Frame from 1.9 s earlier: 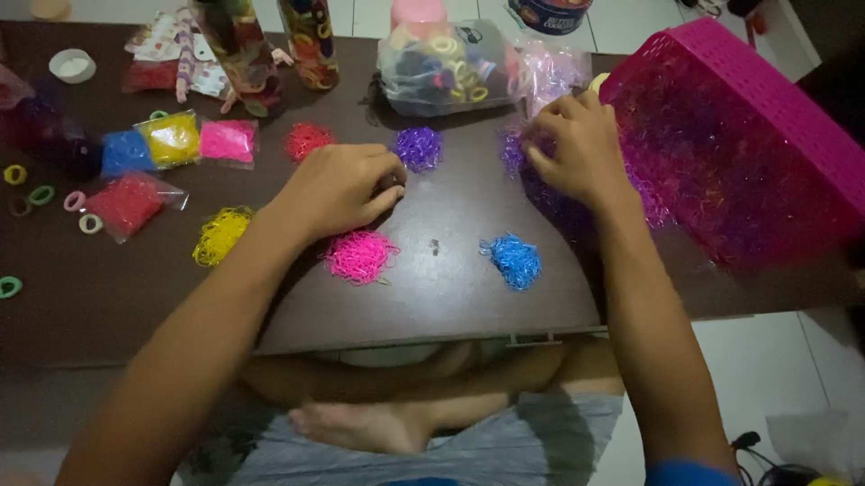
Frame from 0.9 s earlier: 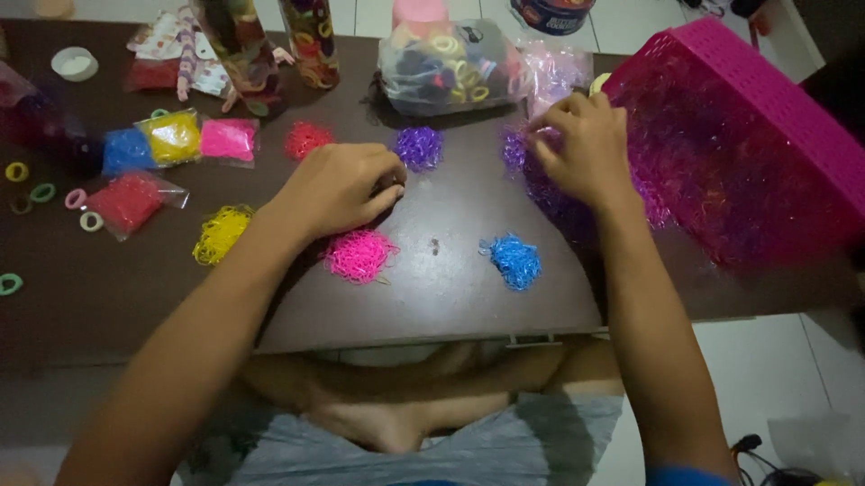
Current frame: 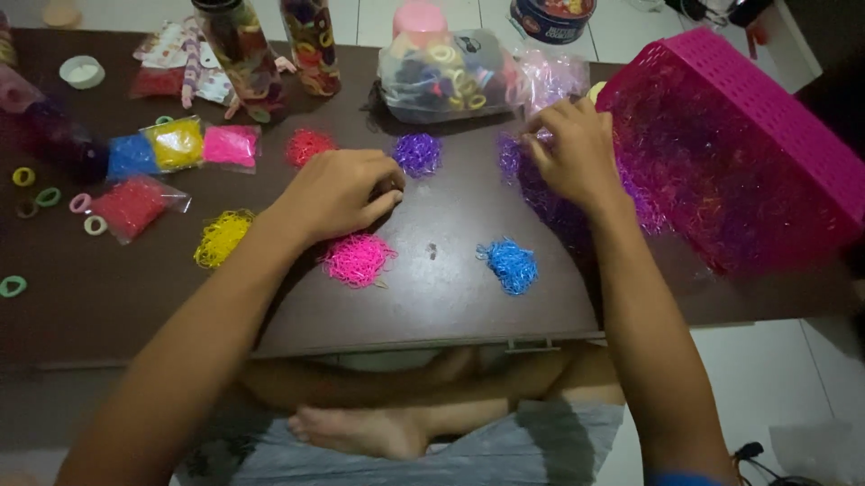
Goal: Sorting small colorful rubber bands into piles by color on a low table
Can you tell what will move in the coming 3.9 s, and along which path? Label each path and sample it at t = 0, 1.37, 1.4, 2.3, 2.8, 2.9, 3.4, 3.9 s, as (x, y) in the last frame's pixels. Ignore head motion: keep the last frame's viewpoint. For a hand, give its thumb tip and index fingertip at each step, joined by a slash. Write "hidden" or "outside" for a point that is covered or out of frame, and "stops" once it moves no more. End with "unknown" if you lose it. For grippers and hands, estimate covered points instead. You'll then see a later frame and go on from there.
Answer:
left hand: (392, 199)/(388, 188) (404, 193)/(399, 186) (395, 190)/(390, 183) (390, 307)/(393, 240) (389, 286)/(394, 244) (390, 286)/(399, 249) (388, 283)/(397, 263) (384, 276)/(390, 265)
right hand: (528, 142)/(531, 136) (461, 168)/(466, 166) (467, 163)/(472, 159) (500, 149)/(504, 144) stops

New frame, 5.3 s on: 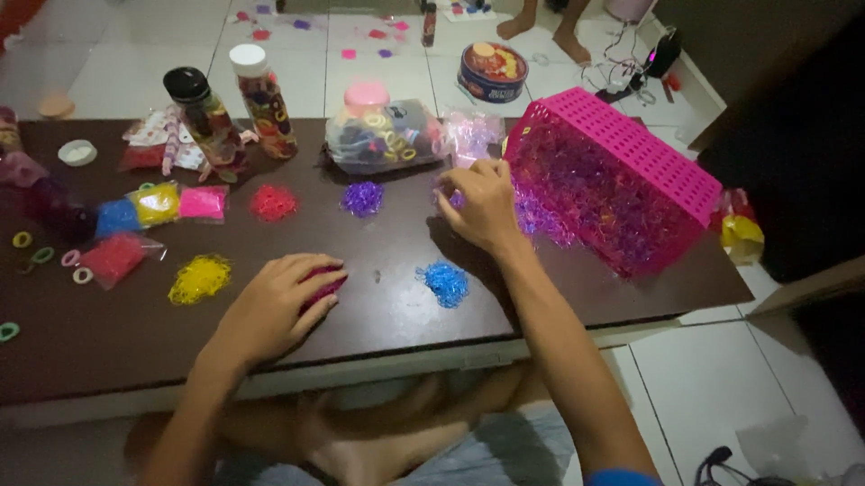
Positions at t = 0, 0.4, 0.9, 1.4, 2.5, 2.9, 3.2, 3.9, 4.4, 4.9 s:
left hand: (334, 299)/(341, 278) (314, 286)/(310, 244) (191, 251)/(174, 226) (219, 247)/(202, 227) (367, 235)/(360, 210) (374, 229)/(372, 226) (198, 255)/(196, 245) (250, 235)/(244, 216) (384, 228)/(378, 237) (384, 231)/(378, 239)
right hand: (440, 192)/(441, 184) (452, 182)/(448, 176) (495, 177)/(481, 166) (465, 190)/(468, 182) (397, 208)/(400, 216) (386, 223)/(386, 227) (458, 171)/(457, 171) (471, 175)/(464, 172) (477, 188)/(467, 183) (466, 208)/(470, 199)

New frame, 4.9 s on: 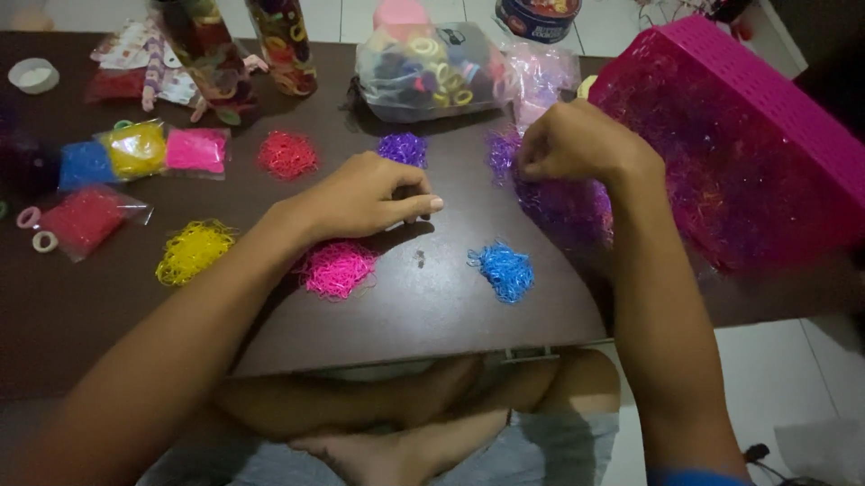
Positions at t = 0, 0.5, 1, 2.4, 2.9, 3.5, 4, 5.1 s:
right hand: (524, 178)/(526, 167) (529, 177)/(522, 163) (530, 174)/(528, 167) (539, 165)/(527, 157) (524, 162)/(519, 151) (540, 184)/(533, 167) (543, 183)/(529, 169) (530, 164)/(518, 159)

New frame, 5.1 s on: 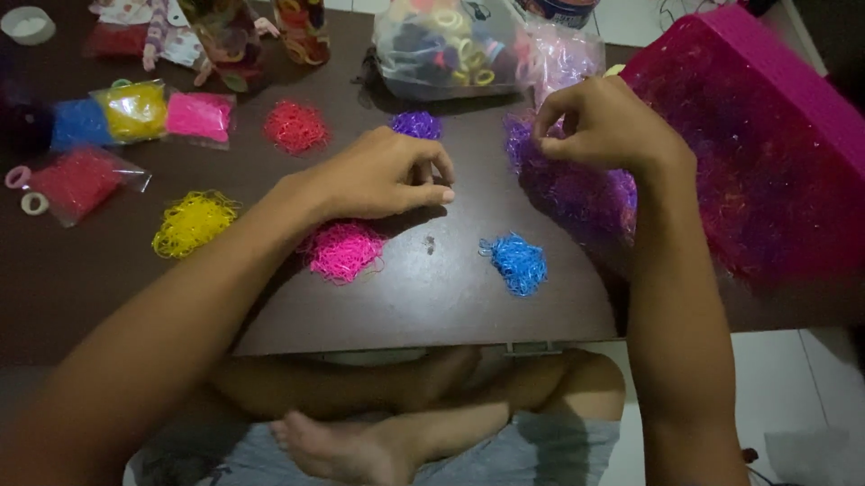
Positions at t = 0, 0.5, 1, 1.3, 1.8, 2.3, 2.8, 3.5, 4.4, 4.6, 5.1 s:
small red rubber band: hidden (536, 138) (466, 160) (459, 159) hidden hidden hidden hidden hidden hidden hidden
small purple rubber band: hidden hidden hidden hidden hidden hidden (512, 123) (448, 137) hidden hidden hidden
left hand: (443, 199)/(444, 185) (444, 200)/(444, 184) (452, 168)/(459, 153) (449, 159)/(451, 151) (307, 97)/(302, 91) (288, 103)/(276, 76) (340, 102)/(331, 69) (439, 140)/(429, 133) (408, 130)/(406, 117) stops
right hand: (553, 150)/(541, 144) (549, 150)/(539, 139) (471, 171)/(468, 136) (457, 167)/(462, 136) (532, 118)/(528, 110) (514, 144)/(511, 132) (516, 133)/(514, 126) (450, 138)/(457, 119) (589, 148)/(565, 127) (582, 149)/(568, 134) (564, 156)/(550, 137)

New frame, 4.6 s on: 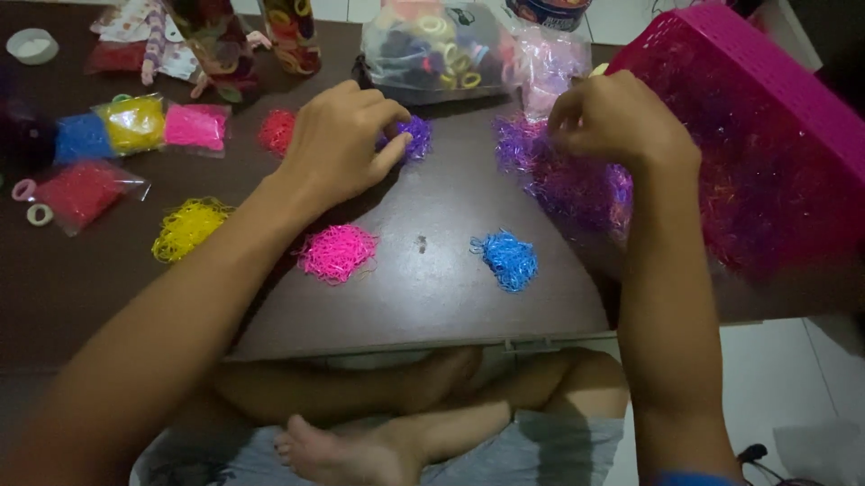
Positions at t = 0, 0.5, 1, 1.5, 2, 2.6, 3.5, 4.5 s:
small pink rubber band: hidden hidden hidden hidden hidden hidden (523, 105) (439, 137)
left hand: (402, 133)/(401, 118) (401, 134)/(401, 118) (402, 136)/(402, 120) (401, 135)/(403, 120) (403, 135)/(403, 119) (401, 132)/(401, 118) (400, 133)/(399, 116) (438, 150)/(434, 126)
right hand: (572, 145)/(558, 130) (555, 152)/(540, 134) (550, 145)/(539, 133) (525, 186)/(510, 178) (514, 208)/(502, 202) (544, 153)/(533, 141) (529, 107)/(525, 100) (442, 143)/(438, 130)

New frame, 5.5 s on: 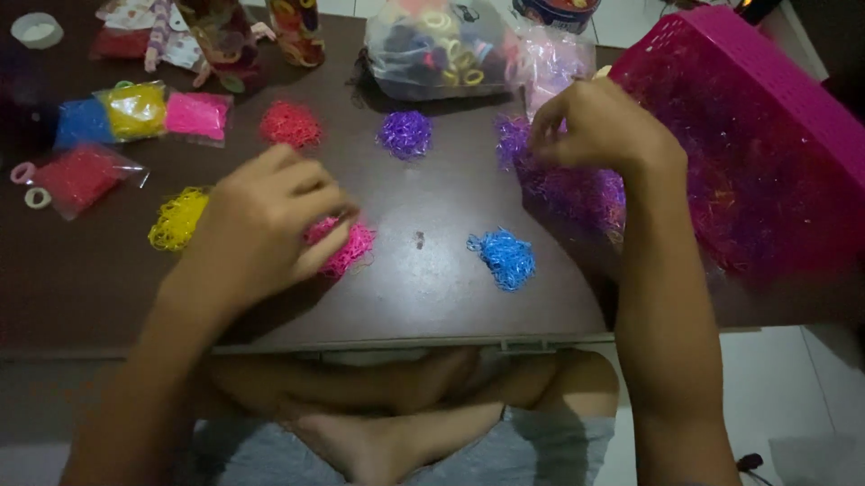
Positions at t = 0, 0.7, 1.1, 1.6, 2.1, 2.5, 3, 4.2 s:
small yellow rubber band: hidden hidden hidden hidden hidden (537, 155) (372, 195) (172, 197)
left hand: (342, 218)/(343, 207) (341, 227)/(341, 213) (334, 216)/(333, 206) (332, 215)/(333, 206) (329, 212)/(331, 207) (328, 216)/(333, 206) (356, 222)/(352, 187) (154, 207)/(158, 192)
right hand: (550, 153)/(539, 145) (545, 172)/(524, 158) (543, 164)/(535, 159) (547, 172)/(528, 159) (552, 158)/(544, 148) (547, 166)/(539, 150) (379, 182)/(385, 187) (545, 87)/(536, 80)

